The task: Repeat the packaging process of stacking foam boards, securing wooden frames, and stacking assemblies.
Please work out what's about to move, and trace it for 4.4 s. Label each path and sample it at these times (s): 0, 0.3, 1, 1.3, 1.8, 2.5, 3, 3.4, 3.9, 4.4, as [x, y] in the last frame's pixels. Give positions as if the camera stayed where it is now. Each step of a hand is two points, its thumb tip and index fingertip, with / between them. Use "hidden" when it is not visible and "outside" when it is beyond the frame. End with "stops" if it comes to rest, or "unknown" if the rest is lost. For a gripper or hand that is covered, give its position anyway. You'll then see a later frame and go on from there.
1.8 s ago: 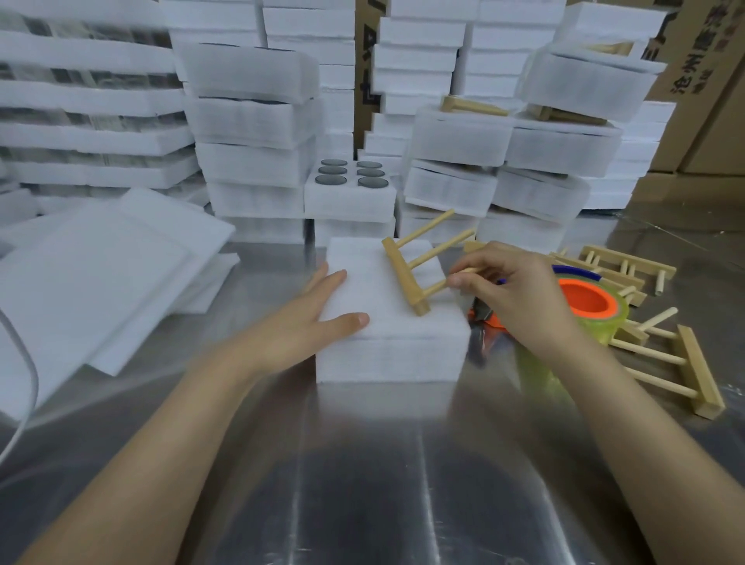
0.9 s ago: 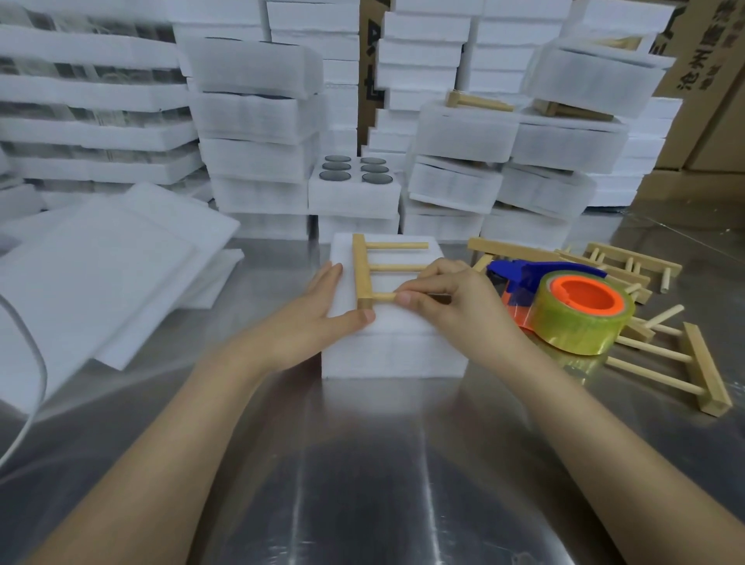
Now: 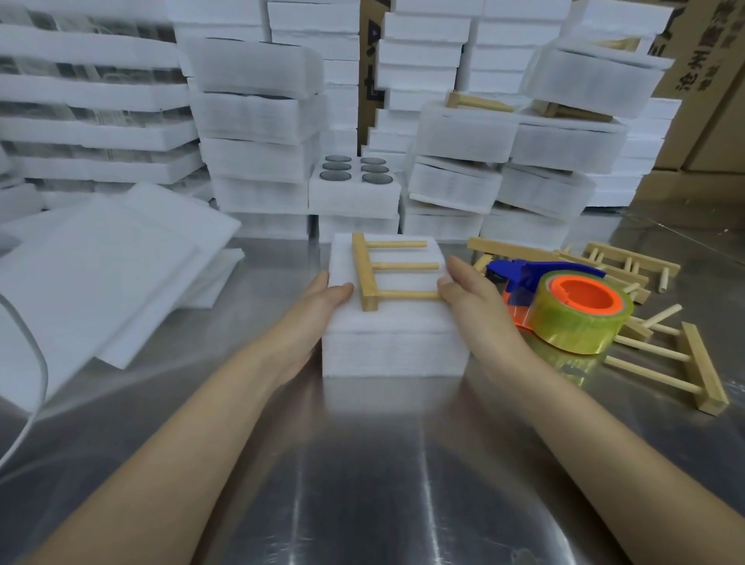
blue and orange tape dispenser: [562, 304] [562, 304] [562, 304] [556, 305] [565, 250] [537, 235] [560, 208] [564, 227] [555, 227] [547, 228]
left hand: [352, 285]/[362, 274] [350, 287]/[360, 263] [367, 267]/[349, 241] [385, 295]/[365, 241] [388, 280]/[358, 235] [451, 259]/[493, 302] [386, 220]/[401, 249] [269, 213]/[277, 260] [292, 259]/[291, 283] [286, 238]/[281, 251]
right hand: [438, 277]/[433, 254] [439, 273]/[445, 252] [593, 285]/[640, 274] [596, 302]/[609, 317] [609, 254]/[600, 255] [566, 217]/[548, 205] [578, 198]/[555, 176] [579, 218]/[586, 193] [577, 216]/[587, 184] [564, 220]/[585, 190]

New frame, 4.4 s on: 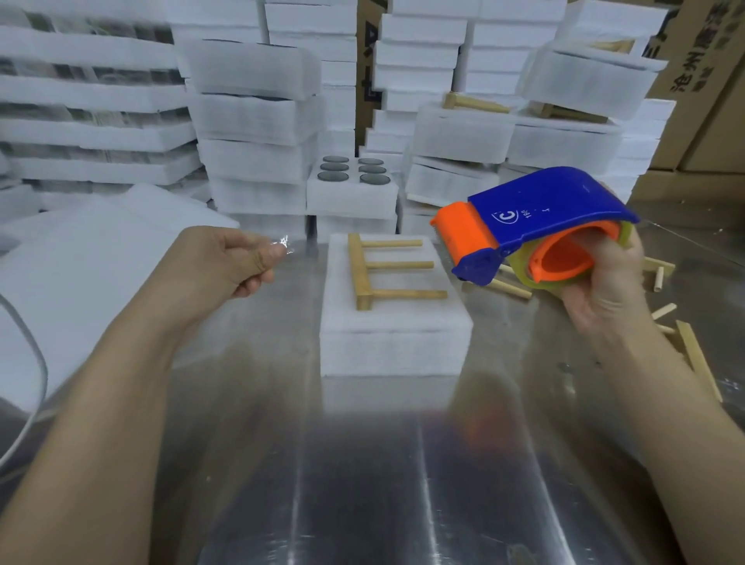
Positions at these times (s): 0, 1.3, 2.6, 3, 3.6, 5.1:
blue and orange tape dispenser: [539, 228] [499, 246] hidden hidden [491, 254] [559, 266]
left hand: [283, 239]/[279, 252] [285, 246]/[296, 257] unknown
right hand: [558, 221]/[579, 191] [514, 249]/[533, 218] unknown

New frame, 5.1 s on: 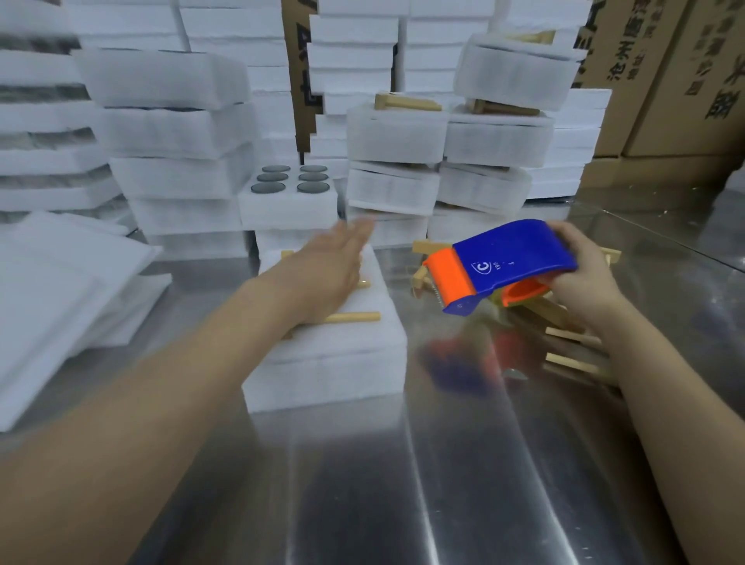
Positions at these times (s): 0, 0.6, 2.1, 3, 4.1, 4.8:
blue and orange tape dispenser: [501, 266] [499, 261] [481, 238] [550, 236] [483, 270] [483, 270]
left hand: [352, 260]/[369, 216] [404, 256]/[395, 275] [406, 267]/[412, 267] [407, 252]/[416, 263] [397, 257]/[410, 258] [398, 244]/[412, 229]
right hand: [528, 266]/[528, 228] [541, 267]/[529, 229] [507, 248]/[529, 189] [560, 252]/[564, 253] [410, 279]/[409, 273] [422, 269]/[420, 282]

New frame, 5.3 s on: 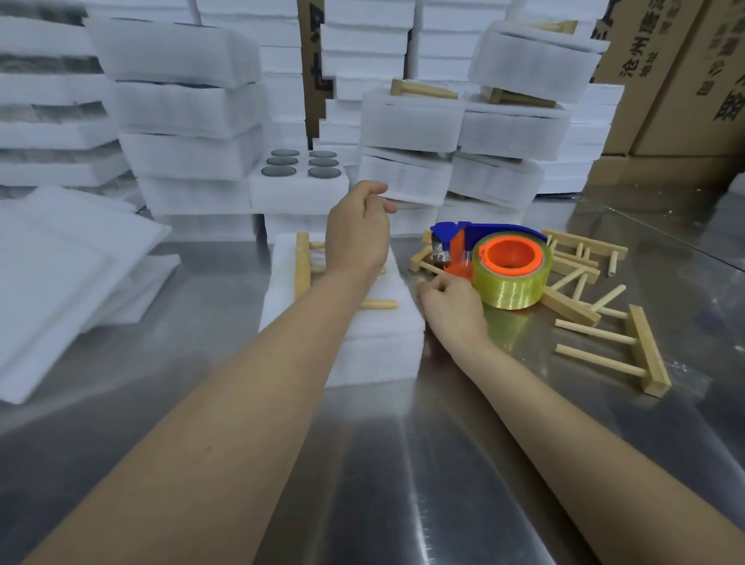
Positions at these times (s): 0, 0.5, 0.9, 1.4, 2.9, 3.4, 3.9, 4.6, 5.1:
wooden three-peg frame: [320, 271] [320, 271] [332, 271] [362, 267] [343, 264] [312, 243] [276, 218] outside [434, 8]
white foam block with foam lid: [347, 312] [347, 312] [344, 312] [367, 304] [354, 298] [326, 278] [296, 257] [414, 21] [423, 50]
left hand: [366, 199]/[386, 186] [399, 223]/[431, 216] [274, 281]/[292, 273] [304, 262]/[296, 239] [286, 280]/[305, 291] unknown
right hand: [424, 279]/[422, 301] [411, 297]/[424, 277] [409, 278]/[396, 284] [422, 254]/[394, 253] [406, 280]/[392, 304] unknown

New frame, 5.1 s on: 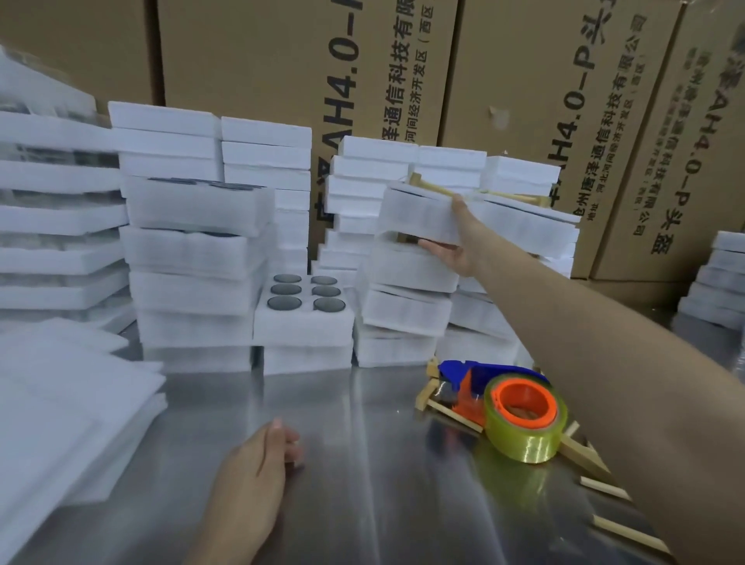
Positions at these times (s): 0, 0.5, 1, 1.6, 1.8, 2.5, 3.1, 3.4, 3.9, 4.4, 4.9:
white foam block with six glasses: [305, 310] [305, 310] [305, 328] outside outside stops
thin white foam sheet: [35, 431] [35, 431] [35, 431] [35, 431] [35, 431] outside [18, 444] [116, 339] [356, 415] [341, 435] [327, 442]
thin white foam sheet: [88, 394] [88, 394] [88, 394] [88, 394] [88, 394] outside [145, 391] [216, 365] [322, 495] [13, 392] [49, 383]
left hand: [271, 418]/[299, 440] [282, 420]/[300, 451] [266, 424]/[265, 396] [70, 432]/[139, 427] [10, 453]/[112, 435] [19, 447]/[89, 448] [174, 405]/[192, 428] [220, 403]/[216, 398] [288, 480]/[293, 475] [56, 426]/[42, 404] [55, 427]/[59, 422]
right hand: [447, 192]/[447, 220] [315, 328]/[298, 288] [307, 341]/[298, 314] [344, 543]/[325, 511] [348, 541]/[325, 512] [350, 544]/[324, 511] [350, 545]/[321, 510] [366, 496]/[342, 489] [409, 435]/[414, 400] [413, 435]/[397, 414] [407, 458]/[388, 426]

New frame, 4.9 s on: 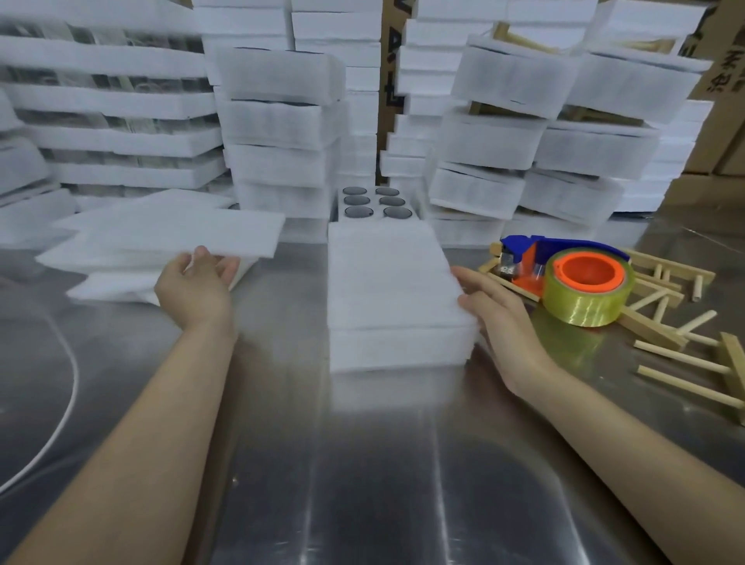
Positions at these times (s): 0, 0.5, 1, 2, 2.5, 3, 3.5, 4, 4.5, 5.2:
thin white foam sheet: [393, 276] [395, 281] [396, 278] [413, 285] stops
thin white foam sheet: [184, 233] [202, 245] [216, 247] stops
wooden three-peg frame: [705, 367] [705, 367] [705, 367] [705, 367] [721, 379] [733, 227] [429, 266] [417, 271] stops
left hand: [197, 251]/[197, 251] [296, 246]/[309, 257] [354, 284]/[364, 266] [376, 291]/[372, 250] [374, 293]/[387, 266] [374, 295]/[387, 267] [378, 293]/[385, 266] [382, 281]/[382, 257] [381, 260]/[381, 249] [384, 260]/[362, 230]
right hand: [462, 298]/[447, 268] [458, 283]/[447, 264] [445, 312]/[428, 275] [466, 292]/[440, 293] [659, 395]/[654, 366] [720, 215]/[722, 198] [454, 271]/[460, 262] [439, 293]/[438, 290] [438, 290]/[426, 282] [598, 267]/[635, 283]

